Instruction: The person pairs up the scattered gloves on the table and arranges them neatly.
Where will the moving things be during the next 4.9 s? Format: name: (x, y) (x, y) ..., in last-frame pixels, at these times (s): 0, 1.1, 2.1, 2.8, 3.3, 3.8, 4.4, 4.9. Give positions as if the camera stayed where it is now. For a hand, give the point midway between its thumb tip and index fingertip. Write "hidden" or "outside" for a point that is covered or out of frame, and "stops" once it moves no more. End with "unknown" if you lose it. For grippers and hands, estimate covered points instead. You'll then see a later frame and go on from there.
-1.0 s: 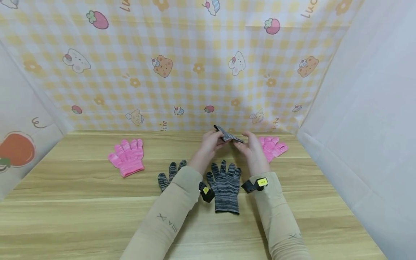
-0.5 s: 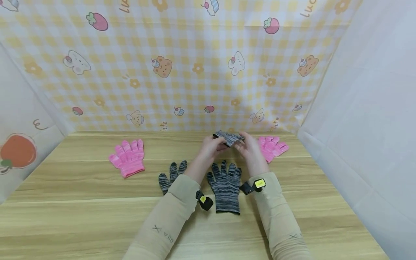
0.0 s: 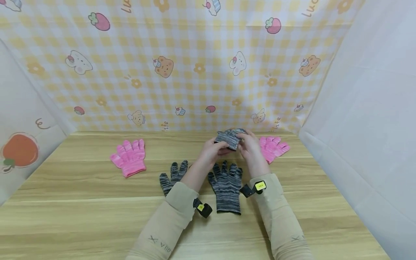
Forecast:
gray striped knit glove: (229, 139) (227, 143) (226, 158) (228, 174) (229, 180) (228, 185) stops
left hand: (226, 140) (218, 138) (219, 152) (220, 160) (223, 169) (219, 168) (217, 171) (213, 169)
right hand: (239, 132) (236, 132) (233, 146) (232, 161) (232, 167) (231, 172) (231, 176) (231, 176)

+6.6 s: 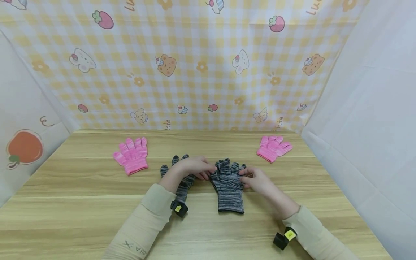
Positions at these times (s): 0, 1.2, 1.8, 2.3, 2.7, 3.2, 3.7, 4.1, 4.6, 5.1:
left hand: (213, 172) (211, 172) (211, 172) (215, 170) (213, 174) (213, 173) (213, 173) (212, 173) (212, 173) (217, 164)
right hand: (238, 178) (238, 173) (239, 176) (237, 181) (228, 199) (231, 200) (232, 203) (233, 203) (232, 208) (231, 208)

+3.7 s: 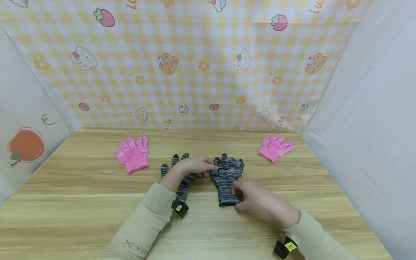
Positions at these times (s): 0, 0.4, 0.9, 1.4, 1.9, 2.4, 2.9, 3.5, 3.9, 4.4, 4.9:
left hand: (214, 172) (213, 172) (213, 172) (218, 164) (217, 162) (218, 165) (218, 170) (218, 170) (220, 175) (221, 187) (217, 197)

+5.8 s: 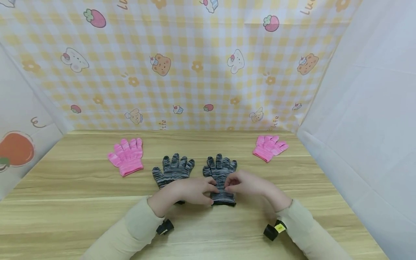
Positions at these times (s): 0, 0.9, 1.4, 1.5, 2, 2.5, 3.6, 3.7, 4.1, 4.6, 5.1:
right hand: (224, 191) (226, 156) (224, 159) (224, 159) (226, 159) (227, 159) (233, 164) stops

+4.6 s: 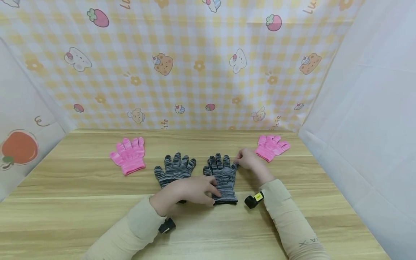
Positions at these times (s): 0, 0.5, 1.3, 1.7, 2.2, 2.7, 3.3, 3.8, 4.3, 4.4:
left hand: (215, 202) (215, 201) (215, 200) (216, 199) (222, 190) (229, 173) (232, 157) (238, 150) (241, 147) (243, 146)
right hand: (234, 163) (234, 164) (234, 161) (235, 159) (239, 154) (247, 147) (258, 144) (266, 141) (276, 138) (277, 138)

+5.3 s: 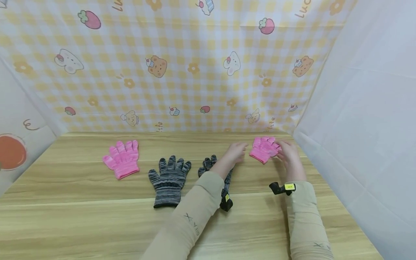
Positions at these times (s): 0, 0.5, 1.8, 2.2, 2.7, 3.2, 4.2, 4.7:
left hand: (245, 144) (244, 143) (247, 146) (247, 147) (249, 149) (251, 150) stops
right hand: (277, 141) (279, 143) (270, 152) (268, 154) (266, 153) (269, 149) (261, 144) (263, 141)

